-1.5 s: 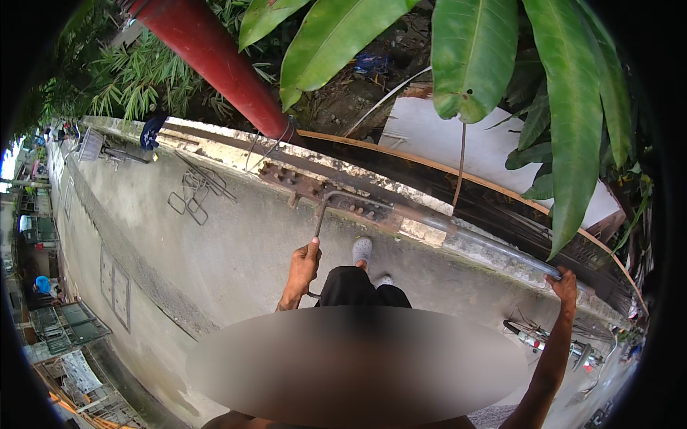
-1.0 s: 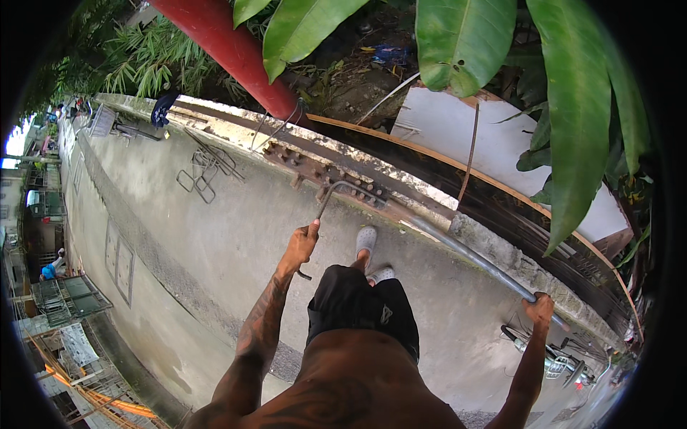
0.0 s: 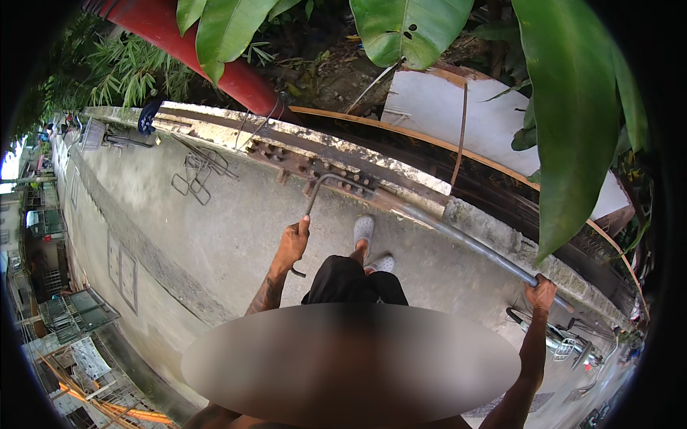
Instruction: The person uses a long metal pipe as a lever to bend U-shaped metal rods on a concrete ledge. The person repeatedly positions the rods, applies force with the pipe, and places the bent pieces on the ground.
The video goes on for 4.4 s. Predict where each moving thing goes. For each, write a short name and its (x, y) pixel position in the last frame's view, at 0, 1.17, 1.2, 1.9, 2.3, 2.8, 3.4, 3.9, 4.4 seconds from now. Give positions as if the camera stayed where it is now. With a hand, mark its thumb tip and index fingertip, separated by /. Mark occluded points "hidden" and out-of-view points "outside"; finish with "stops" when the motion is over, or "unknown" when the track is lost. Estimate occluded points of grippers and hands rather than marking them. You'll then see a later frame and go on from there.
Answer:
long metal pipe: (481, 248) (481, 250) (481, 250) (480, 237) (483, 232) (486, 239) (487, 249) (476, 242) (475, 257)
bent metal rod: (311, 199) (310, 201) (310, 199) (312, 201) (310, 199) (313, 197) (313, 197) (312, 189) (306, 213)
left hand: (306, 216)/(304, 239) (306, 217)/(303, 240) (306, 215)/(304, 239) (309, 206)/(312, 231) (311, 204)/(309, 229) (314, 207)/(308, 230) (312, 209)/(309, 235) (309, 201)/(299, 198) (460, 290)/(477, 273)
right hand: (530, 281)/(537, 282) (525, 282)/(530, 281) (524, 282)/(530, 281) (521, 283)/(532, 277) (522, 277)/(533, 271) (522, 280)/(530, 276) (520, 288)/(530, 285) (517, 288)/(525, 283) (512, 299)/(518, 295)

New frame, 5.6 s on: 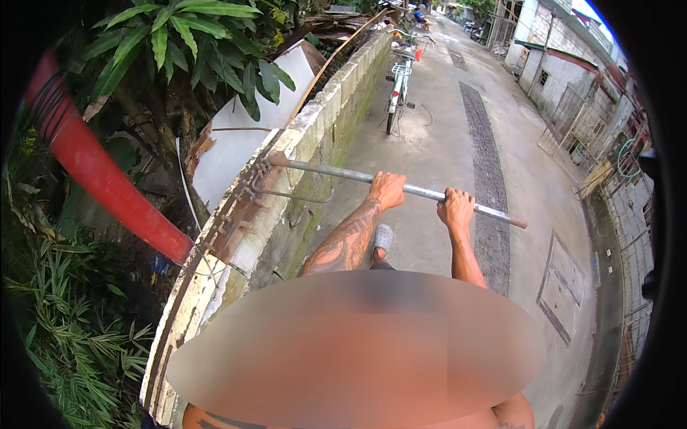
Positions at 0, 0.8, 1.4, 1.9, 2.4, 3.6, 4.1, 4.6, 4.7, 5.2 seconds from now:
long metal pipe: (401, 187) (398, 208) (404, 217) (396, 155) (406, 144) (407, 184) (328, 100) (319, 117) (315, 114) (281, 97)
bent metal rod: (277, 194) (277, 194) (277, 194) (276, 187) (283, 190) (282, 135) (288, 40) (275, 130) (275, 159) (242, 252)
left hand: (397, 192)/(397, 188) (397, 206)/(398, 203) (346, 197)/(332, 190) (279, 201)/(295, 189) (288, 204)/(307, 196) (294, 130)/(301, 138) (308, 49)/(310, 56) (263, 134)/(240, 148) (262, 162)/(251, 176) (229, 255)/(244, 263)
right hand: (444, 201)/(447, 198) (446, 226)/(450, 222) (473, 235)/(486, 229) (456, 155)/(469, 146) (444, 136)/(451, 138) (430, 186)/(433, 185) (389, 110)/(395, 113) (366, 88)/(368, 78) (353, 84)/(354, 74) (302, 70)/(297, 61)

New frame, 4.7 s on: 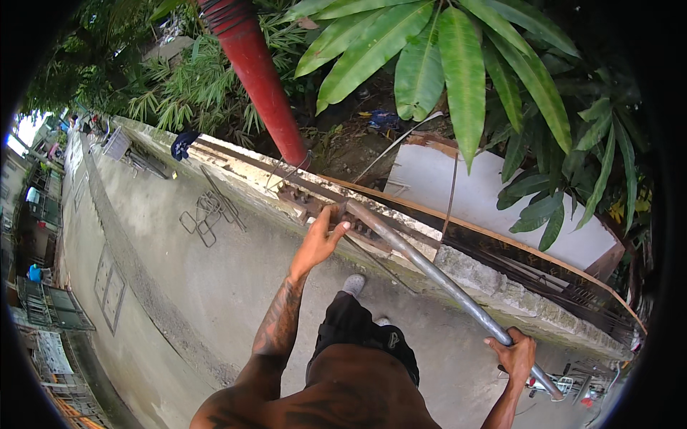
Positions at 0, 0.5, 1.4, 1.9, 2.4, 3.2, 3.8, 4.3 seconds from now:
long metal pipe: (449, 286) (474, 237) (494, 284) (474, 301) (474, 300) (466, 292) stops
bent metal rod: (349, 238) (299, 210) (290, 214) (287, 215) (292, 224) (289, 223) (291, 223) (289, 217)
left hand: (345, 225)/(338, 214) (295, 198)/(295, 211) (297, 197)/(292, 210) (299, 199)/(295, 212) (294, 202)/(289, 220) (297, 200)/(291, 222) (300, 199)/(296, 221) (298, 241)/(295, 238)
right hand: (487, 342)/(506, 344) (516, 264)/(533, 254) (527, 307)/(537, 303) (499, 326)/(512, 324) (496, 319)/(511, 319) (487, 305)/(498, 313) (485, 305)/(497, 313) (489, 297)/(493, 308)

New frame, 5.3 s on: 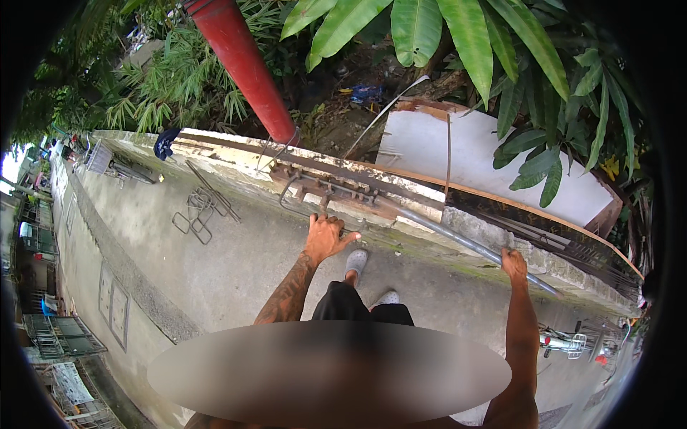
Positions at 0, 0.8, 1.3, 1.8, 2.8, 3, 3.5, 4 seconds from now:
long metal pipe: (472, 246) (475, 260) (360, 353) (333, 362) (305, 353) (301, 354) (318, 423) (312, 372)
bent metal rod: (286, 201) (294, 183) (306, 182) (314, 185) (306, 182) (302, 184) (311, 171) (299, 176)
left hand: (358, 237)/(337, 230) (317, 217)/(297, 209) (336, 213)/(324, 200) (346, 220)/(344, 210) (338, 213)/(330, 204) (336, 211)/(328, 203) (345, 188)/(335, 184) (337, 207)/(331, 201)
right hand: (504, 248)/(506, 258) (497, 265)/(499, 274) (368, 359)/(361, 363) (337, 367)/(337, 371) (304, 343)/(302, 355) (296, 349)/(302, 359) (297, 338)/(309, 334) (305, 342)/(319, 350)

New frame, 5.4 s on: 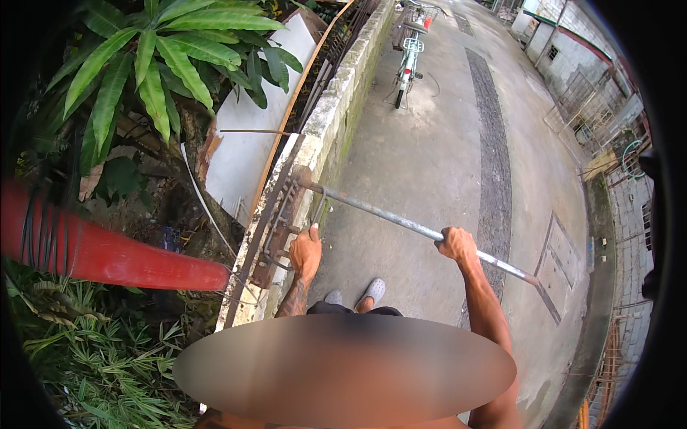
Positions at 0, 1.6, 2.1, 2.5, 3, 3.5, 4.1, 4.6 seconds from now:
long metal pipe: (423, 231) (403, 186) (356, 75) (340, 92) (340, 84) (351, 96) (348, 124) (360, 130)
bent metal rod: (290, 236) (309, 171) (322, 211) (323, 208) (324, 205) (325, 230) (326, 214) (329, 215)
left hand: (316, 226)/(311, 238) (339, 178)/(334, 193) (330, 205)/(351, 207) (333, 194)/(349, 198) (326, 185)/(336, 195) (324, 212)/(336, 226) (333, 199)/(313, 225) (312, 229)/(325, 237)
right hand: (441, 242)/(446, 240) (449, 217)/(461, 213) (364, 76)/(363, 67) (353, 80)/(346, 75) (380, 40)/(377, 39) (389, 79)/(387, 76) (380, 94)/(380, 85) (391, 105)/(392, 97)

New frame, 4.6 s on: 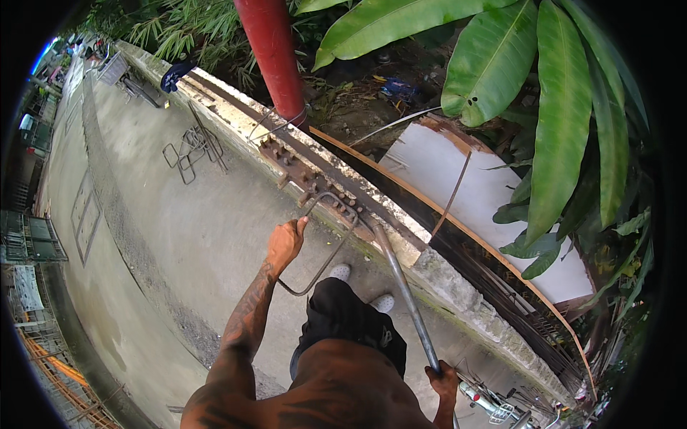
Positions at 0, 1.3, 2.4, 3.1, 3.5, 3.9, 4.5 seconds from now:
long metal pipe: (416, 320) (420, 325) (367, 343) (278, 314) (262, 302) (267, 315) (277, 306)
bent metal rod: (318, 243) (314, 247) (308, 249) (339, 209) (312, 196) (315, 198) (310, 202)
left hand: (306, 219)/(298, 230) (299, 223)/(286, 243) (316, 228)/(287, 233) (332, 211)/(339, 190) (301, 223)/(292, 208) (303, 222)/(293, 208) (293, 229)/(285, 218)
right hand: (428, 368)/(437, 373) (435, 359)/(440, 361) (367, 392)/(375, 400) (226, 354)/(224, 363) (211, 331)/(210, 339) (235, 337)/(230, 343) (247, 329)/(233, 334)

